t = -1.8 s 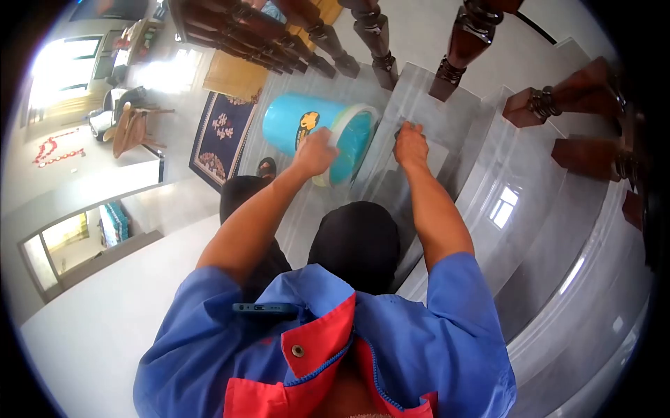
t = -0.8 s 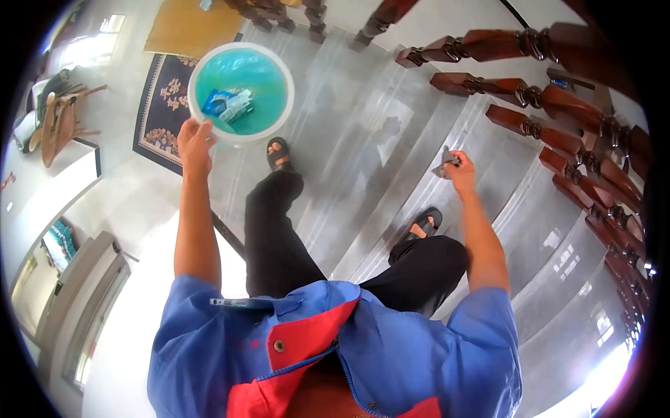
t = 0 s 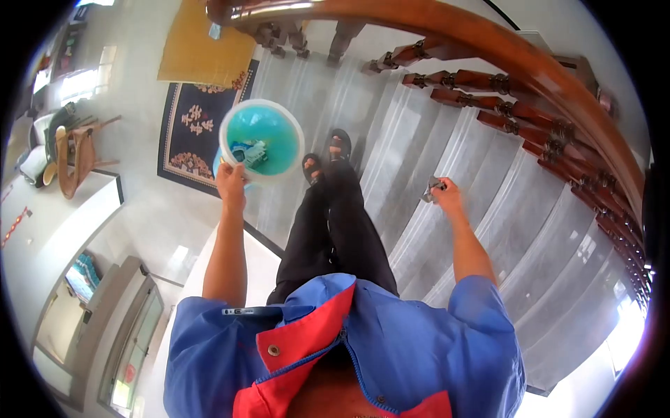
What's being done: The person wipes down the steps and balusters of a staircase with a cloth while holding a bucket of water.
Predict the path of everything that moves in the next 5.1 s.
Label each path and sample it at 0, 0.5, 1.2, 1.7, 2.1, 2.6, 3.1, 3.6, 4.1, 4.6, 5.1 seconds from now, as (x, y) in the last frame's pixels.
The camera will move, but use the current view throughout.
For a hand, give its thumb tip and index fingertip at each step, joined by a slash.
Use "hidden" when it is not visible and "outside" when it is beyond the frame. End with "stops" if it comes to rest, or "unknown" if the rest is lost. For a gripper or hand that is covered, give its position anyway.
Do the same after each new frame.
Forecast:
light blue bucket with white rim: (260, 141) (326, 116) (349, 102) (353, 99) (359, 107) (359, 103) (365, 105) (366, 106) (370, 111) (369, 111) (361, 104)
small dark gray cloth: (432, 189) (419, 163) (424, 107) (423, 101) (423, 96) (425, 90) (416, 107) (428, 116) (401, 111) (379, 116) (393, 95)
left hand: (240, 161)/(238, 160) (307, 119)/(303, 117) (348, 109)/(348, 104) (352, 107)/(352, 102) (354, 108)/(354, 103) (359, 106)/(358, 102) (365, 109)/(364, 104) stops
right hand: (432, 186)/(434, 178) (420, 161)/(421, 154) (424, 111)/(428, 104) (429, 86)/(428, 79) (423, 103)/(422, 96) (423, 95)/(423, 90) (419, 114)/(420, 112) (426, 121)/(429, 117) (400, 118)/(401, 113) (379, 122)/(381, 115) (392, 100)/(391, 94)

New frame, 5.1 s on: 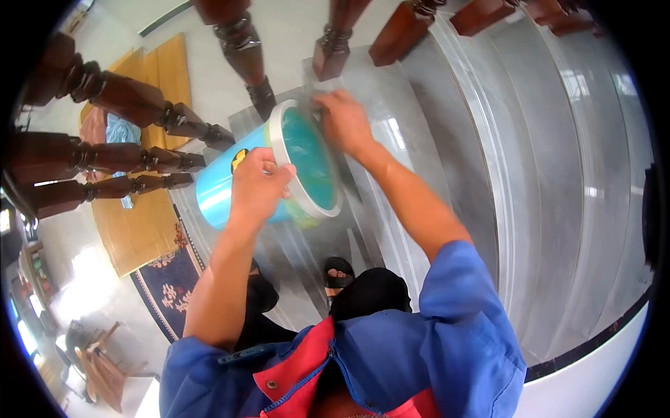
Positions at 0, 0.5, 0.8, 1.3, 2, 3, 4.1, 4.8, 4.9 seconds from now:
light blue bucket with white rim: (270, 169) (263, 172) (268, 170) (280, 168) (309, 167) (314, 179) (274, 192) (205, 219) (205, 220)
small dark gray cloth: (317, 106) (348, 87) (365, 78) (391, 101) (405, 127) (446, 210) (362, 144) (314, 170) (309, 173)
left hand: (290, 164)/(282, 158) (284, 168)/(277, 163) (285, 169)/(277, 163) (293, 162)/(285, 157) (309, 162)/(300, 156) (309, 166)/(301, 161) (225, 195)/(229, 187) (190, 232)/(190, 229) (187, 233)/(187, 229)
right hand: (324, 116)/(314, 107) (304, 95)/(303, 93) (367, 86)/(363, 79) (381, 111)/(375, 101) (408, 133)/(406, 117) (441, 216)/(446, 204) (368, 147)/(362, 132) (290, 96)/(290, 91) (294, 104)/(295, 98)

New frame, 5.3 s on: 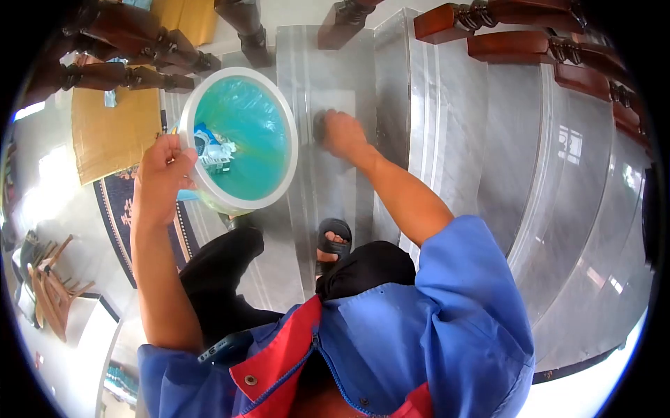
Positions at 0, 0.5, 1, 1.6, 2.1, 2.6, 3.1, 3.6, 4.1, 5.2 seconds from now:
light blue bucket with white rim: (233, 141) (214, 148) (204, 146) (204, 142) (210, 146) (216, 143) (212, 146) (215, 161) (219, 175) (224, 184)
small dark gray cloth: (320, 125) (303, 89) (282, 48) (293, 117) (317, 103) (327, 110) (314, 136) (300, 164) (298, 164) (305, 141)
left hand: (190, 148)/(191, 141) (184, 158)/(183, 152) (192, 148)/(191, 145) (217, 138)/(208, 131) (212, 144)/(205, 140) (220, 140)/(212, 136) (217, 143)/(210, 139) (229, 155)/(221, 149) (241, 168)/(234, 164) (242, 181)/(232, 178)
right hand: (336, 124)/(337, 114) (358, 45)/(361, 37) (293, 50)/(289, 39) (303, 123)/(293, 118) (326, 111)/(319, 102) (340, 113)/(335, 104) (357, 55)/(360, 53) (319, 154)/(315, 141) (307, 164)/(305, 151) (306, 138)/(312, 126)

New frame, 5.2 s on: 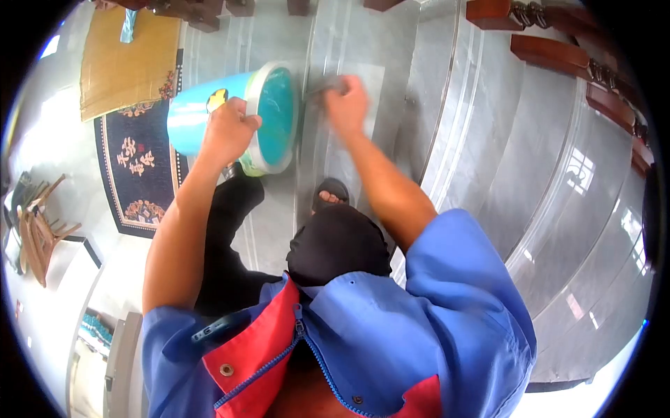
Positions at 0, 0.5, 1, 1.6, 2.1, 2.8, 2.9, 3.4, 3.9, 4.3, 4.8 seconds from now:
light blue bucket with white rim: (234, 117) (230, 99) (228, 99) (233, 102) (191, 104) (110, 132) (100, 144) (79, 212) (57, 173) (81, 107) (126, 86)
small dark gray cloth: (329, 90) (327, 40) (294, 77) (314, 103) (354, 70) (350, 111) (342, 128) (283, 190) (263, 219) (229, 155) (308, 96)
left hand: (254, 117)/(244, 113) (255, 96)/(242, 93) (246, 92)/(235, 93) (267, 97)/(251, 89) (146, 128)/(148, 127) (92, 164)/(95, 159) (90, 179)/(92, 174) (73, 232)/(75, 227) (49, 203)/(52, 197) (69, 129)/(74, 121) (121, 90)/(125, 86)
right hand: (331, 87)/(339, 77) (330, 43)/(327, 28) (305, 80)/(294, 75) (315, 108)/(309, 98) (362, 76)/(362, 69) (351, 115)/(355, 107) (348, 128)/(351, 121) (278, 188)/(286, 171) (258, 217)/(267, 203) (227, 152)/(240, 139) (308, 95)/(320, 90)

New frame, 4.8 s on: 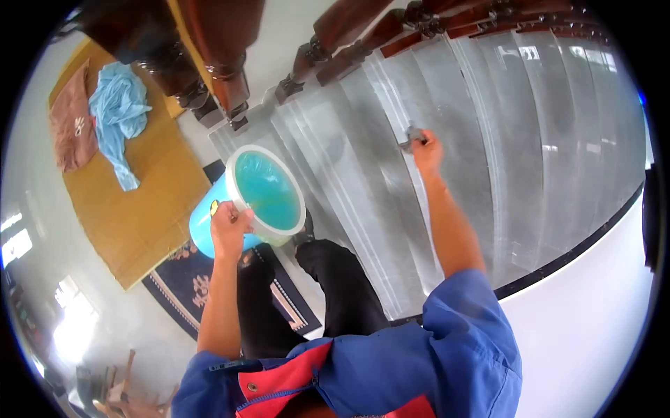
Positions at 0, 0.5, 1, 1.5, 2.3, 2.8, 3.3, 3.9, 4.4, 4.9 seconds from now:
light blue bucket with white rim: (249, 202) (266, 180) (261, 176) (259, 169) (264, 170) (267, 172) (260, 173) (250, 172) (251, 173) (258, 171)
small dark gray cloth: (412, 139) (421, 89) (330, 103) (310, 109) (341, 99) (355, 116) (341, 91) (252, 100) (284, 137) (289, 125)
left hand: (249, 208)/(243, 204) (262, 182)/(257, 180) (270, 170)/(263, 170) (272, 163)/(265, 163) (278, 162)/(270, 161) (283, 162)/(275, 161) (278, 165)/(270, 165) (265, 161)/(257, 162) (266, 164)/(259, 163) (273, 161)/(265, 160)
right hand: (415, 138)/(416, 131) (419, 86)/(425, 83) (338, 105)/(329, 98) (323, 110)/(313, 108) (347, 105)/(343, 99) (356, 123)/(356, 116) (341, 98)/(337, 90) (260, 103)/(258, 98) (293, 141)/(290, 137) (295, 127)/(287, 121)

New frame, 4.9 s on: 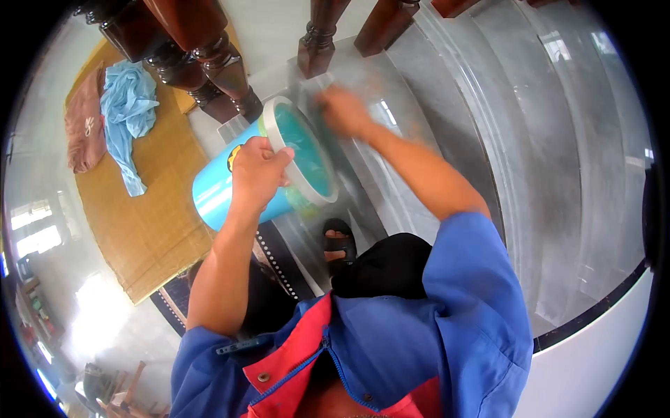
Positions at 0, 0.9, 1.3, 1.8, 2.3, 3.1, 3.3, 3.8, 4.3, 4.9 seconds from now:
light blue bucket with white rim: (266, 167) (285, 169) (299, 170) (302, 177) (304, 186) (279, 182) (251, 196) (188, 223) (203, 220) (196, 221)
small dark gray cloth: (318, 104) (376, 87) (388, 75) (403, 167) (343, 200) (351, 135) (302, 114) (283, 121) (270, 126) hidden
left hand: (289, 150)/(278, 150) (304, 157)/(292, 156) (308, 157)/(297, 154) (309, 168)/(299, 166) (320, 186)/(309, 179) (266, 187)/(259, 181) (219, 200)/(218, 195) (201, 221)/(195, 218) (214, 211)/(207, 211) (213, 204)/(206, 205)
right hand: (328, 108)/(315, 99) (381, 92)/(382, 83) (393, 79)/(389, 71) (416, 174)/(418, 162) (366, 199)/(359, 185) (357, 137)/(348, 121) (313, 117)/(305, 104) (268, 97)/(269, 96) (276, 131)/(268, 124) (218, 131)/(217, 128)

